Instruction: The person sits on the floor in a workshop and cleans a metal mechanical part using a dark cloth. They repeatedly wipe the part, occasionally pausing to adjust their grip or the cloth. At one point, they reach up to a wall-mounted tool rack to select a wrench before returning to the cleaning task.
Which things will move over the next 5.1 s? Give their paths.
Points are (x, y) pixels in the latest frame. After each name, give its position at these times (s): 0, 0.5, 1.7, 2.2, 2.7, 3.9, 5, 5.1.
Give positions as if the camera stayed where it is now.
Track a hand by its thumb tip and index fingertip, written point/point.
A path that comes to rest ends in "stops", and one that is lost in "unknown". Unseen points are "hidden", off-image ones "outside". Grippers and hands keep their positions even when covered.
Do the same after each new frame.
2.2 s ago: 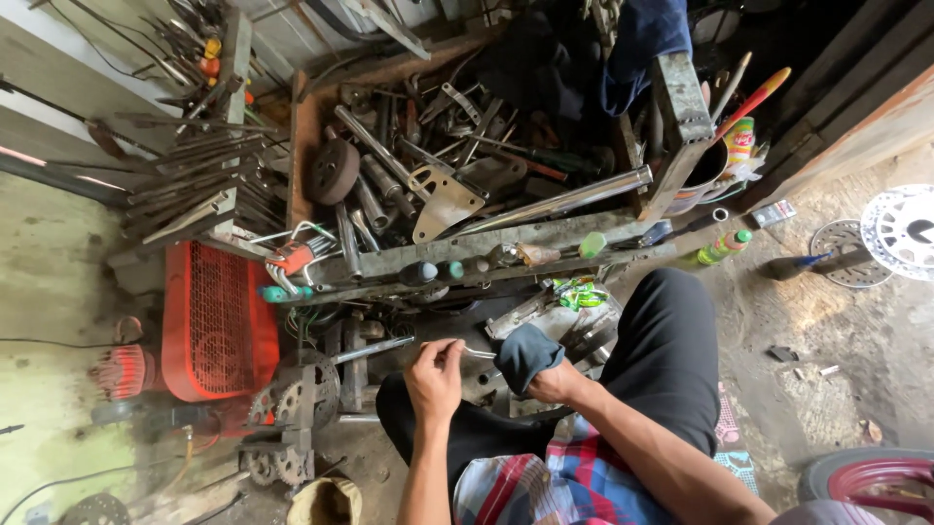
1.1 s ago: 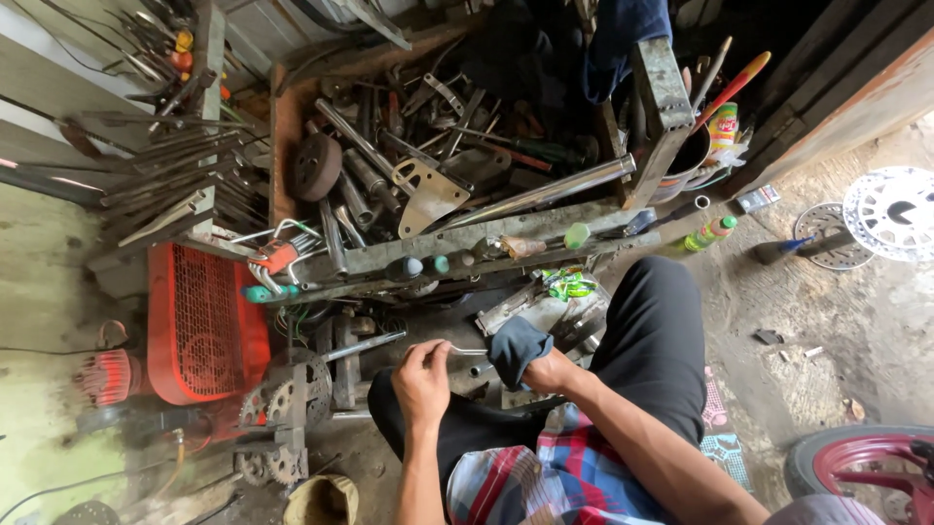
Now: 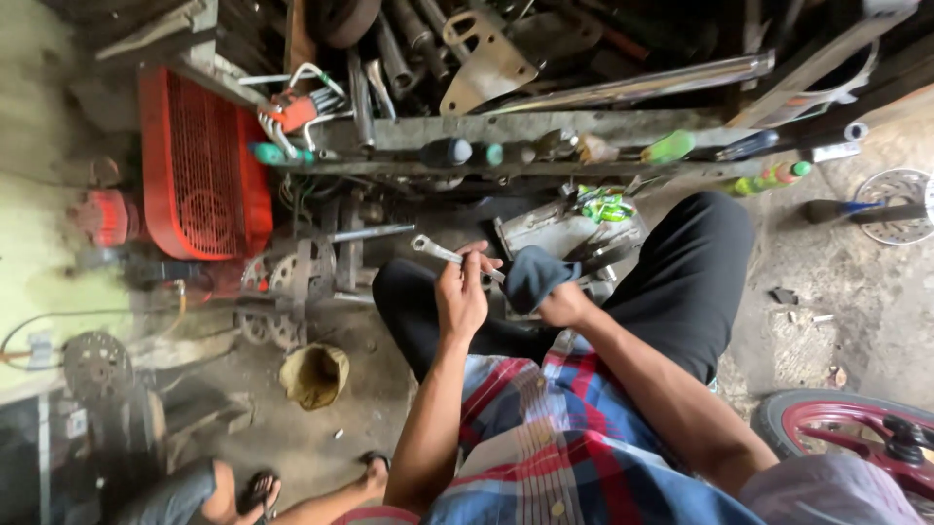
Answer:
silver ring wrench: (458, 260) (518, 263) (490, 284) (467, 275) (479, 269) hidden (527, 280) (525, 286)
dark blue-grey cloth: (536, 276) (541, 254) (554, 247) (532, 277) (525, 281) (539, 278) (566, 244) (572, 247)
left hand: (474, 255)/(485, 247) (519, 288)/(510, 292) (471, 292)/(473, 299) (437, 259)/(454, 266) (470, 248)/(481, 258) (510, 254)/(510, 246) (503, 304)/(491, 332) (491, 297)/(498, 325)
right hand: (525, 291)/(519, 283) (533, 258)/(525, 258) (550, 245)/(543, 246) (521, 283)/(518, 288) (523, 297)/(509, 295) (527, 283)/(517, 273) (553, 240)/(561, 232) (554, 249)/(560, 233)

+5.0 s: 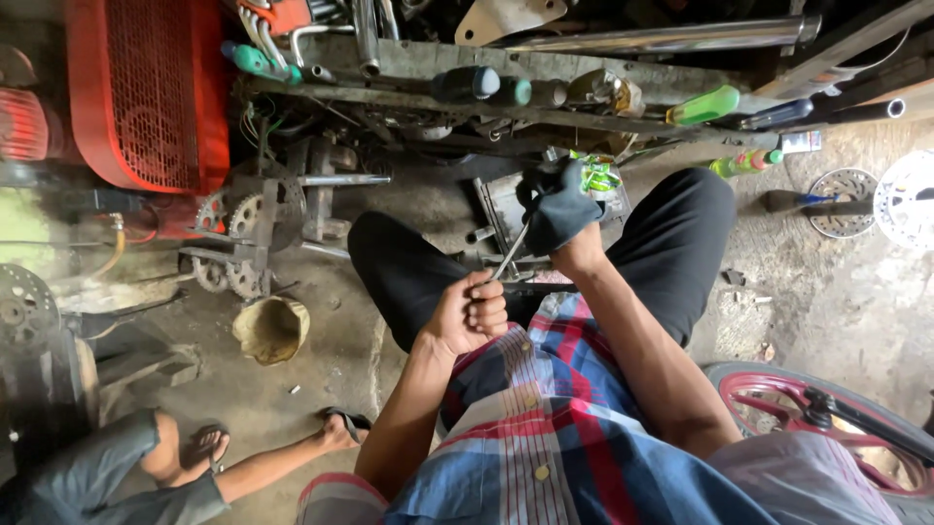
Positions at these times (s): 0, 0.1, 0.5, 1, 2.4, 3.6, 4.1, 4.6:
silver ring wrench: (515, 245) (511, 252) (487, 250) (513, 227) (501, 255) (521, 238) (524, 233) (517, 221)
dark blue-grey cloth: (559, 209) (562, 213) (556, 220) (539, 220) (546, 226) (552, 210) (545, 216) (541, 229)
left hand: (487, 270)/(474, 298) (475, 261)/(481, 292) (454, 251)/(461, 260) (484, 252)/(483, 284) (469, 263)/(459, 296) (503, 263)/(508, 296) (508, 265)/(507, 298) (505, 251)/(505, 259)
right hand: (546, 204)/(555, 196) (543, 213)/(552, 197) (548, 226)/(544, 220) (553, 201)/(540, 200) (547, 203)/(532, 208) (541, 207)/(531, 198) (546, 199)/(536, 205) (536, 207)/(521, 207)

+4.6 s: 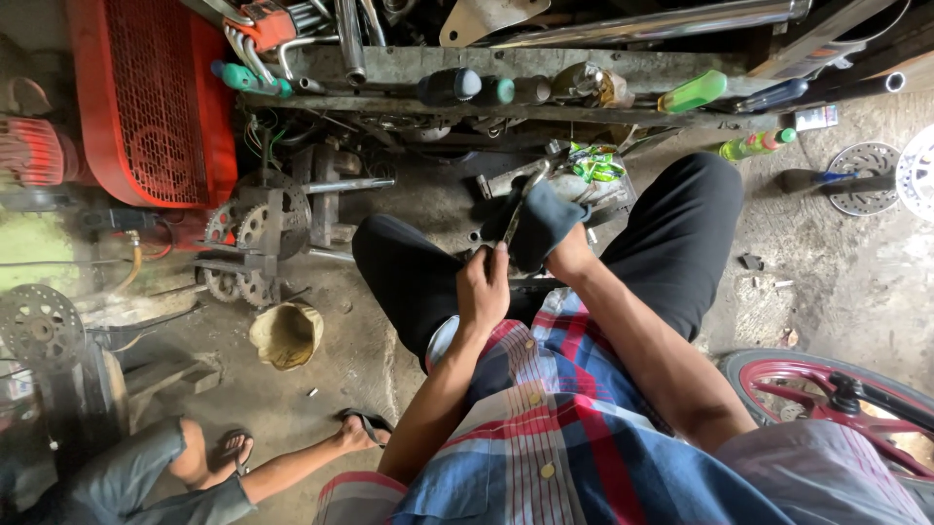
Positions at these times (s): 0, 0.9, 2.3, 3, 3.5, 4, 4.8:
silver ring wrench: (515, 216) (490, 246) (492, 240) (500, 260) (512, 245) (472, 246) (505, 220)
dark blue-grey cloth: (540, 223) (518, 243) (541, 210) (552, 202) (553, 217) (547, 234) (532, 240)
left hand: (504, 246)/(505, 254) (489, 215)/(493, 211) (471, 271)/(481, 269) (473, 275)/(496, 279) (483, 263)/(497, 282) (450, 248)/(453, 234) (512, 223)/(502, 214)
right hand: (534, 201)/(519, 202) (502, 254)/(491, 242) (531, 222)/(524, 206) (535, 226)/(531, 208) (536, 211)/(532, 202) (534, 235)/(531, 235) (514, 249)/(506, 234)

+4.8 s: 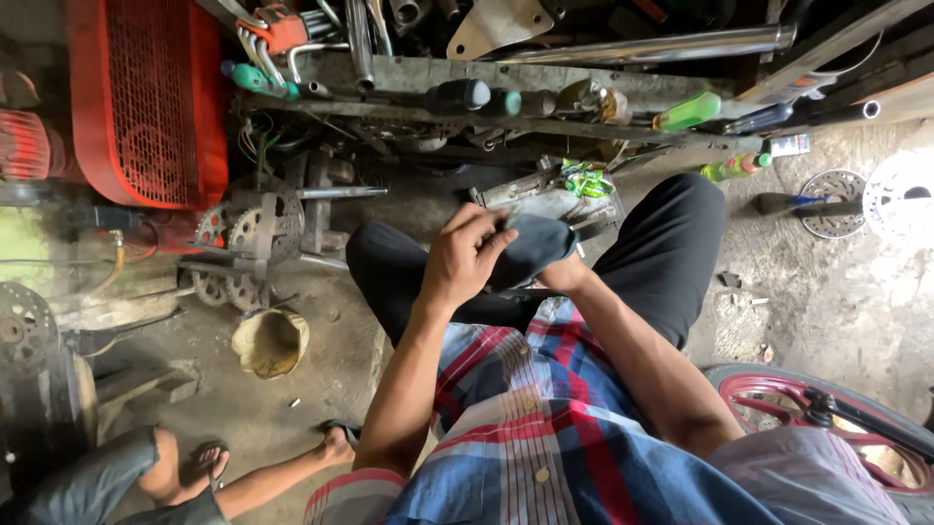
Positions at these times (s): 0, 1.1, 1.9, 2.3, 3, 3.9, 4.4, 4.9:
silver ring wrench: (504, 226) (516, 249) (495, 254) (501, 235) (504, 243) (503, 244) (497, 256) (501, 243)
dark blue-grey cloth: (528, 248) (564, 208) (551, 219) (548, 221) (550, 226) (550, 217) (525, 240) (515, 216)
left hand: (512, 229)/(502, 220) (499, 284)/(501, 285) (463, 272)/(485, 290) (473, 277)/(477, 299) (474, 263)/(473, 289) (474, 261)/(475, 290) (483, 259)/(488, 279) (489, 262)/(489, 287)
right hand: (510, 255)/(503, 241) (531, 192)/(521, 196) (539, 225)/(539, 199) (542, 215)/(536, 212) (561, 187)/(536, 195) (550, 188)/(537, 174) (512, 244)/(507, 216) (497, 213)/(504, 209)

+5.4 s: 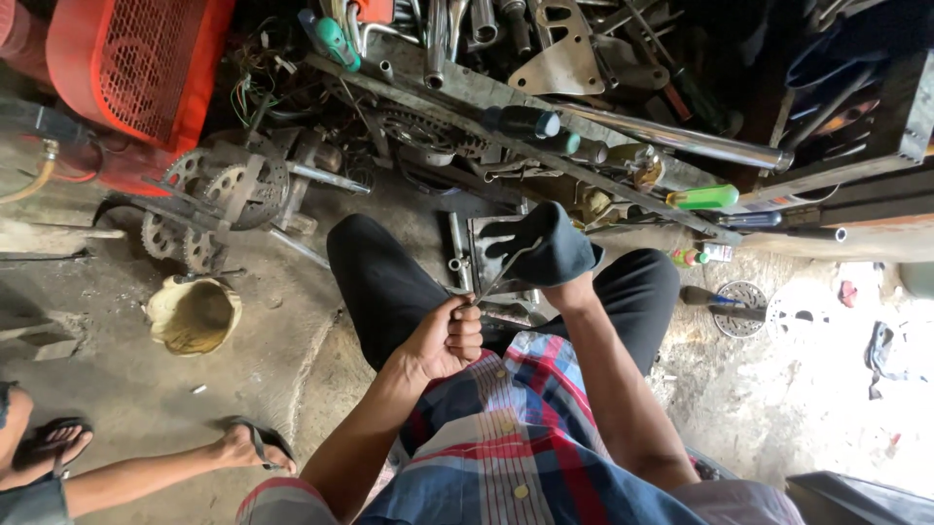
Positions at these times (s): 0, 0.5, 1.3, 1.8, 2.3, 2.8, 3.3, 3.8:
silver ring wrench: (504, 271) (485, 269) (506, 255) (463, 266) (467, 234) (504, 260) (409, 212) (442, 170)
dark blue-grey cloth: (541, 248) (538, 254) (522, 247) (512, 263) (509, 270) (505, 270) (574, 266) (602, 141)
left hand: (469, 295)/(451, 318) (445, 277)/(442, 306) (471, 283)/(476, 311) (464, 283)/(460, 277) (453, 231)/(458, 229) (504, 264)/(495, 258) (421, 217)/(419, 214) (451, 183)/(451, 192)
right hand: (512, 250)/(525, 233) (511, 266)/(522, 237) (520, 242)/(513, 231) (501, 271)/(501, 254) (500, 288)/(499, 278) (510, 270)/(500, 259) (539, 276)/(557, 251) (590, 167)/(604, 137)

